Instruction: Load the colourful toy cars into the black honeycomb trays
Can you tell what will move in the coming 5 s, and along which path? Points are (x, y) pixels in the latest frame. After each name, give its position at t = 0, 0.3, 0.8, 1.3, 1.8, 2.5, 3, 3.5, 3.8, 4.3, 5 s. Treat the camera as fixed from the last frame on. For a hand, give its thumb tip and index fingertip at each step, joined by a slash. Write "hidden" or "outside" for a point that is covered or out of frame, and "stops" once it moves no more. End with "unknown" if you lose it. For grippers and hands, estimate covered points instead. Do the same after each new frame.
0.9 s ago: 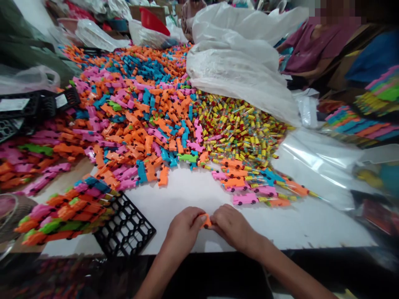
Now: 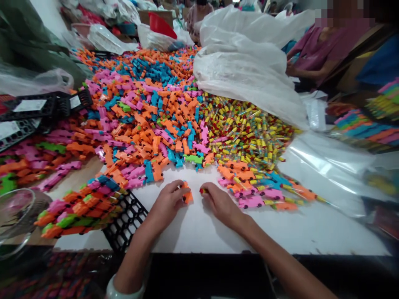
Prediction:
orange toy car: (186, 194) (191, 200) (196, 206) (196, 211) (200, 215) hidden hidden hidden hidden hidden hidden
orange toy car: (209, 159) (209, 159) (209, 159) (209, 159) (209, 159) (202, 160) (199, 187) (195, 196) (189, 199) (182, 197) (191, 204)
green toy car: (194, 159) (194, 159) (194, 159) (194, 159) (194, 159) (181, 160) (179, 174) (179, 184) stops
blue toy car: hidden hidden hidden hidden hidden hidden (185, 172) (177, 173) stops
yellow and red pen insert: (203, 191) (200, 198) (210, 203) (207, 211) hidden hidden hidden hidden hidden hidden hidden
yellow and red pen insert: hidden hidden hidden hidden hidden hidden hidden (197, 182) (197, 182) (195, 177) (200, 203)
left hand: (181, 199)/(190, 191) (187, 203)/(189, 198) (197, 209)/(198, 205) (198, 214)/(198, 211) (202, 219)/(201, 218) (197, 167)/(205, 163) (189, 189)/(193, 184) (192, 201)/(193, 191) (187, 202)/(188, 194) (184, 198)/(184, 194) (192, 207)/(195, 202)
right hand: (204, 193)/(200, 191) (199, 204)/(195, 199) (211, 206)/(206, 205) (207, 216)/(202, 212) (204, 221)/(207, 222) (228, 173)/(224, 166) (207, 184)/(201, 176) (216, 185)/(210, 185) (213, 186)/(211, 188) (201, 178)/(198, 179) (206, 204)/(197, 199)

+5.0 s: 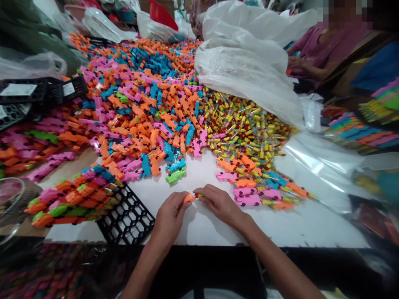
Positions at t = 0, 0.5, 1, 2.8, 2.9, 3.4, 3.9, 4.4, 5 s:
orange toy car: (188, 199) (195, 207) (217, 183) (220, 173) stops
green toy car: (176, 176) (176, 176) hidden hidden (191, 199) (202, 198) (205, 200) (201, 210) (236, 180)
yellow and red pen insert: (199, 195) (202, 206) (239, 183) hidden hidden hidden hidden hidden hidden
yellow and red pen insert: hidden hidden hidden hidden (201, 201) (213, 193) (215, 197) hidden hidden
left hand: (189, 201)/(192, 197) (193, 205)/(196, 207) (191, 183)/(191, 178) unknown
right hand: (203, 199)/(195, 193) (199, 211)/(201, 207) (234, 187)/(233, 176) unknown

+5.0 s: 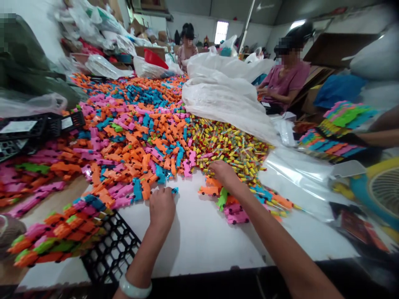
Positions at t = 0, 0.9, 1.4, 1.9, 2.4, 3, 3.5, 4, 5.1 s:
blue toy car: (174, 191) (172, 201) (170, 210) (176, 220) (182, 223) (186, 224) (188, 227) (191, 228) (219, 176)
orange toy car: (146, 189) (146, 189) (146, 189) (146, 189) (146, 189) (146, 189) (146, 189) (146, 189) (174, 202)
yellow and red pen insert: hidden (196, 174) (192, 203) (197, 209) (198, 216) (199, 218) (199, 229) (204, 230) hidden
left hand: (172, 193)/(172, 193) (170, 202)/(171, 201) (173, 209)/(169, 206) (182, 222)/(177, 213) (187, 226)/(186, 214) (189, 227)/(190, 218) (189, 228)/(192, 222) (193, 228)/(195, 223) (169, 212)/(171, 214)
right hand: (213, 171)/(210, 172) (205, 178)/(198, 177) (188, 207)/(192, 204) (196, 212)/(194, 213) (199, 217)/(198, 217) (198, 220)/(198, 225) (192, 235)/(197, 231) (196, 236)/(199, 231) (176, 215)/(176, 202)

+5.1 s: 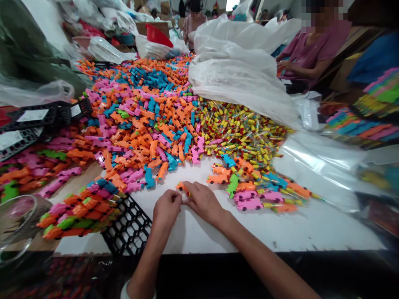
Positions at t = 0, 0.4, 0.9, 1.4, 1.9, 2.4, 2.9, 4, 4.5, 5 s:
orange toy car: (182, 188) (195, 190) (197, 201) (197, 202) (201, 203) (206, 210) (201, 202) (219, 172) stops
yellow and red pen insert: (188, 194) (208, 189) (206, 197) (205, 202) hidden hidden hidden hidden hidden hidden
black honeycomb tray partly filled with cars: (120, 226) (120, 226) (120, 226) (120, 226) (120, 226) (120, 226) (120, 226) (126, 235) (150, 226) (137, 235)
left hand: (177, 196)/(179, 199) (191, 191)/(193, 186) (195, 202)/(199, 197) (196, 203)/(200, 201) (198, 203)/(201, 202) (205, 209)/(209, 209) (139, 225)/(138, 220) unknown
right hand: (185, 200)/(183, 187) (207, 192)/(204, 190) (205, 201)/(201, 198) (206, 204)/(200, 202) (205, 206)/(203, 207) (209, 217)/(212, 218) (217, 206)/(211, 201) (124, 212)/(120, 211) (169, 193)/(166, 189) (229, 168)/(234, 170)

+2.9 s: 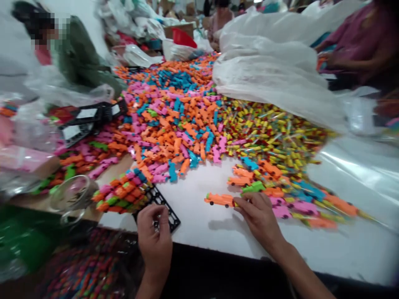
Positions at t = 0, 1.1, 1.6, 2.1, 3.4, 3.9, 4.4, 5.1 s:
green toy car: (253, 189) (253, 189) (253, 189) (253, 189) (253, 189) (253, 189) (253, 189) (237, 194)
orange toy car: (220, 200) (240, 172) (240, 172) (240, 172) hidden hidden hidden hidden
black honeycomb tray partly filled with cars: (152, 208) (151, 220) (170, 215) (165, 220) hidden hidden hidden (203, 212)
right hand: (238, 205)/(232, 200) (150, 199)/(147, 198) (191, 188)/(188, 184) (253, 169)/(258, 171) (261, 182)/(250, 177) (257, 177)/(253, 178) (255, 184)/(250, 184) (251, 199)/(250, 197)

